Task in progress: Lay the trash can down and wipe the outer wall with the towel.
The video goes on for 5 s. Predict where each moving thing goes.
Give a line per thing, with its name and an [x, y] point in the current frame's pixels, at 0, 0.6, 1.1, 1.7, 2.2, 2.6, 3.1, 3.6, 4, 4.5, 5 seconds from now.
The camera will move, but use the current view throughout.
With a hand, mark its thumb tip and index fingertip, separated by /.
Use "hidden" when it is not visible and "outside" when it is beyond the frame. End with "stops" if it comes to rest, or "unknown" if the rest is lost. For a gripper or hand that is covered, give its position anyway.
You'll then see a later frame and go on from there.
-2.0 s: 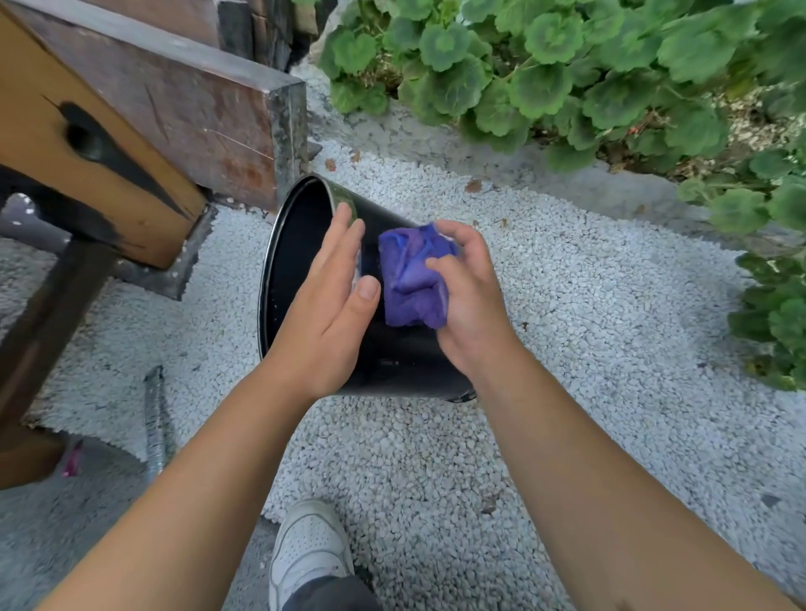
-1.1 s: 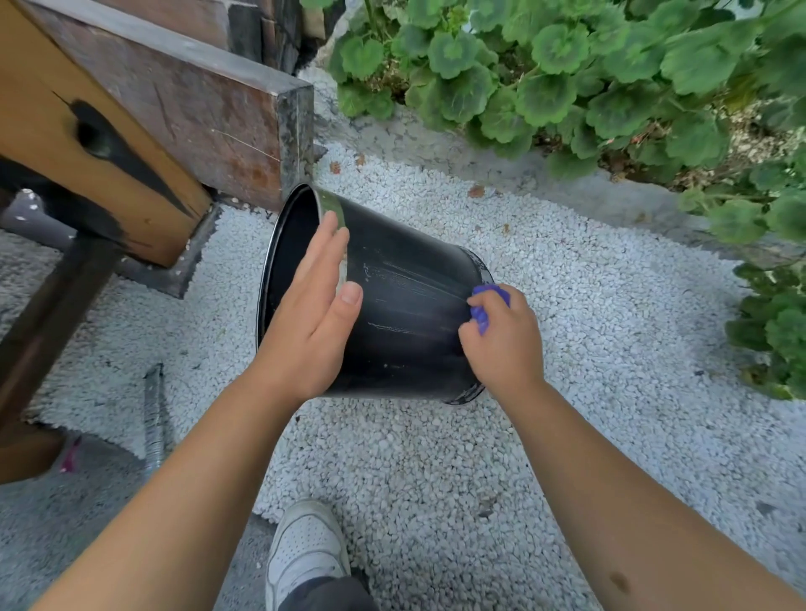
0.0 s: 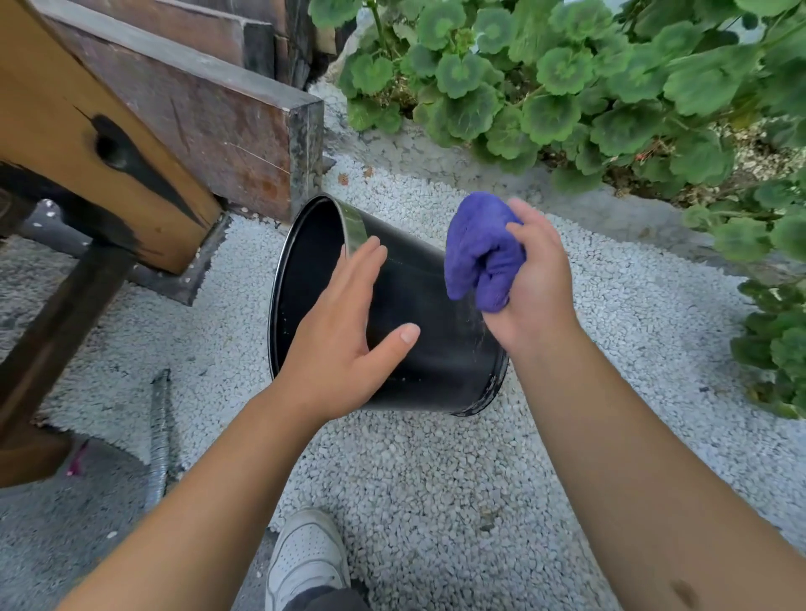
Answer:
black trash can with silver rim: [383, 312] [385, 298] [391, 296] [393, 305] [380, 323] [382, 321] [389, 321] [369, 327] [392, 314] [400, 307] [381, 301]
purple towel: [482, 251] [484, 276] [513, 370] [420, 293] [385, 308] [464, 330] [402, 334] [456, 340] [482, 314] [393, 304] [449, 314]
left hand: [413, 321]/[381, 244] [464, 308]/[435, 236] [450, 322]/[452, 318] [427, 293]/[416, 247] [365, 335]/[331, 264] [377, 356]/[341, 260] [380, 332]/[343, 253] [336, 415]/[301, 330] [360, 323]/[342, 222] [357, 280]/[348, 204] [335, 269]/[316, 196]
right hand: [499, 237]/[495, 212] [504, 273]/[472, 230] [505, 385]/[503, 385] [392, 306]/[409, 222] [381, 311]/[386, 283] [456, 332]/[461, 307] [388, 326]/[403, 291] [446, 331]/[459, 307] [496, 285]/[475, 279] [368, 324]/[392, 280] [445, 302]/[460, 272]

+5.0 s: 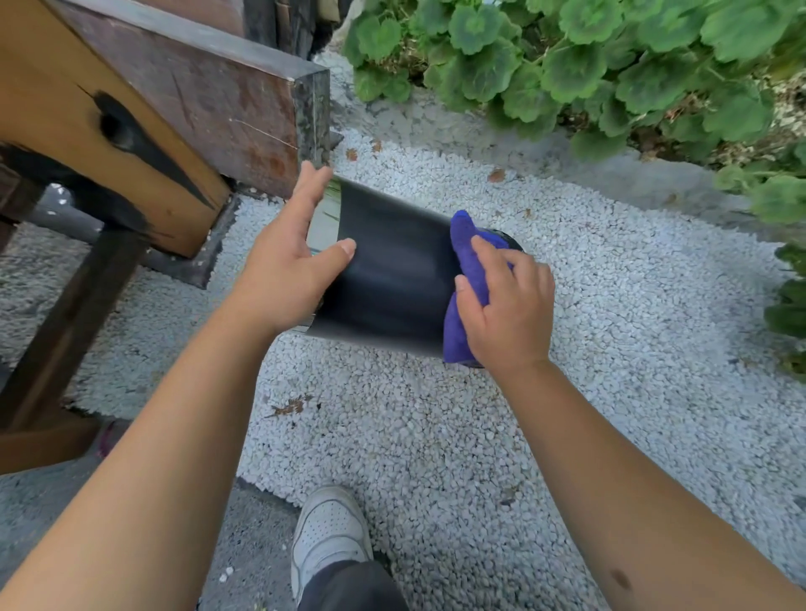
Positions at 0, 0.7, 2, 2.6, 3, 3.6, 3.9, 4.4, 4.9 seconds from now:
black trash can with silver rim: [397, 275] [417, 274] [425, 252] [420, 246] [427, 248] [389, 252] [391, 282] [391, 269] [385, 268]
purple towel: [467, 287] [532, 250] [530, 270] [529, 216] [522, 277] [492, 256] [506, 269] [485, 294] [466, 325]
left hand: [349, 242]/[326, 165] [364, 223]/[359, 194] [371, 259]/[323, 158] [405, 211]/[396, 149] [405, 210]/[396, 153] [342, 218]/[300, 141] [386, 249]/[372, 146] [375, 241]/[339, 168] [314, 267]/[297, 197]
right hand: [463, 274]/[478, 243] [518, 256]/[563, 209] [505, 282]/[530, 253] [514, 228]/[534, 198] [483, 296]/[503, 272] [462, 286]/[477, 259] [489, 286]/[501, 261] [457, 320]/[468, 298] [440, 351]/[453, 330]

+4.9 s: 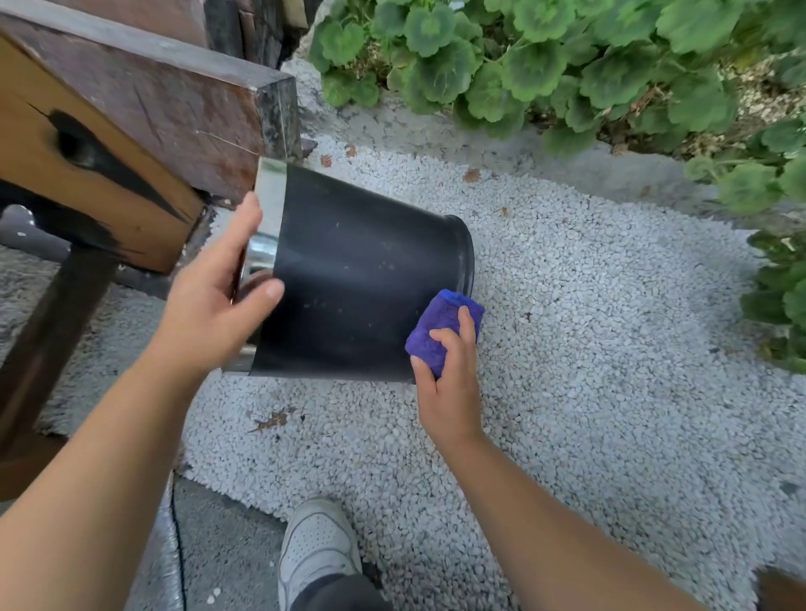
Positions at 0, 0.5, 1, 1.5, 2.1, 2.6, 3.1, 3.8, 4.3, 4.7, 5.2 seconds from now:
black trash can with silver rim: [353, 277] [328, 280] [342, 293] [341, 284] [330, 292] [326, 277] [328, 260] [327, 264] [343, 268] [325, 265] [320, 273]
purple towel: [442, 329] [455, 266] [454, 286] [450, 323] [456, 271] [445, 257] [424, 337] [456, 261] [452, 312] [422, 340] [438, 289]
left hand: [278, 280]/[256, 209] [307, 226]/[304, 149] [351, 227]/[335, 202] [273, 163]/[281, 165] [291, 258]/[239, 152] [323, 221]/[292, 166] [337, 197]/[305, 146] [290, 226]/[250, 135] [325, 222]/[308, 157] [290, 220]/[238, 128] [297, 255]/[243, 173]
right hand: [418, 356]/[428, 335] [440, 274]/[452, 257] [444, 300]/[451, 278] [430, 341]/[449, 319] [442, 277]/[456, 257] [434, 265]/[444, 242] [392, 366]/[403, 339] [441, 275]/[456, 250] [425, 336]/[436, 315] [399, 366]/[403, 345] [423, 314]/[429, 291]

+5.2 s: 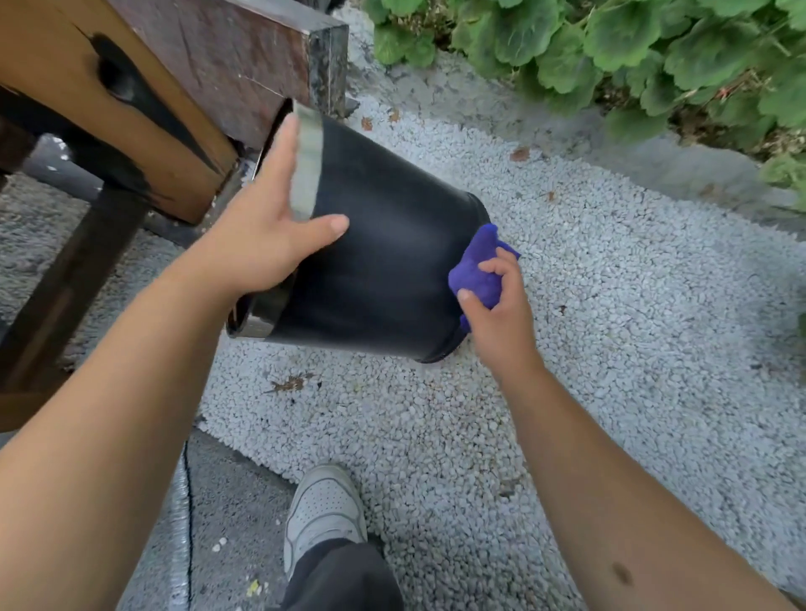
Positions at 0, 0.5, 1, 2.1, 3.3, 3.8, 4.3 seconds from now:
black trash can with silver rim: [363, 237] [386, 239] [392, 237] [375, 232] [390, 231] [383, 218] [340, 236]
purple towel: [480, 270] [493, 292] [451, 366] [501, 255] [401, 398] [433, 370] [410, 374]
left hand: [344, 214]/[293, 119] [354, 250]/[355, 159] [380, 259]/[386, 166] [349, 216]/[321, 114] [366, 213]/[341, 112] [365, 184]/[337, 86] [238, 284]/[257, 209]
right hand: [460, 294]/[471, 270] [474, 307]/[489, 287] [432, 370]/[452, 357] [514, 223]/[505, 235] [401, 416]/[401, 385] [428, 369]/[478, 316] [399, 369]/[447, 314]

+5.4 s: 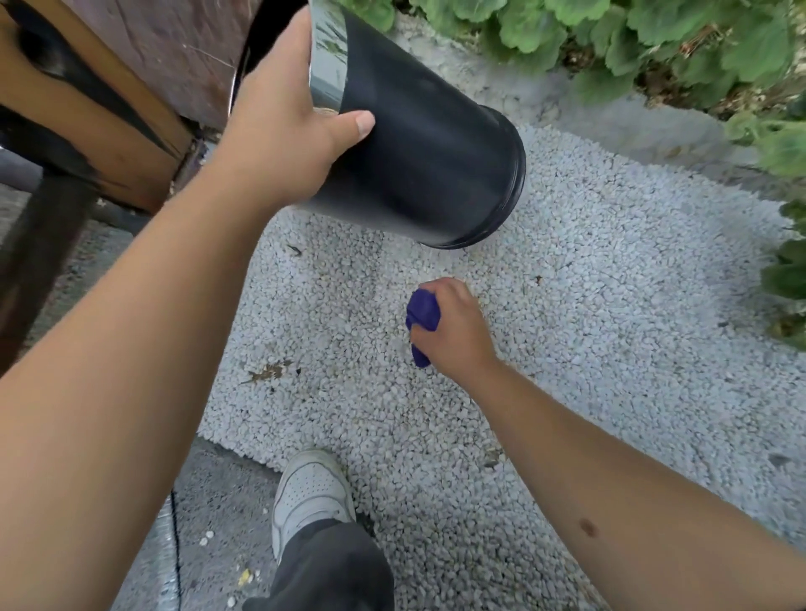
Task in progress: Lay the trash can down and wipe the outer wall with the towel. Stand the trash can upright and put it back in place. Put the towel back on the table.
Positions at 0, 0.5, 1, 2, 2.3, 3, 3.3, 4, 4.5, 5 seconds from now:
black trash can with silver rim: [384, 132] [343, 153] [404, 177] [388, 156] [392, 151] [386, 139] stops
purple towel: [423, 324] [453, 306] [529, 283] [544, 158] [527, 165] [473, 261] [468, 252] [459, 250] [479, 178] hidden
left hand: [363, 113]/[348, 33] [428, 116]/[406, 77] [322, 156]/[248, 78] [272, 188]/[280, 183] [277, 176]/[270, 177] [446, 241]/[462, 223] [422, 180]/[425, 173] [388, 236]/[419, 240] [367, 180]/[377, 167] unknown
right hand: [413, 329]/[416, 297] [437, 306]/[453, 228] [514, 276]/[504, 189] [519, 96]/[515, 105] [508, 97]/[518, 117] [490, 229]/[444, 190] [469, 281]/[424, 255] [532, 210]/[498, 186] [567, 104]/[558, 94] unknown

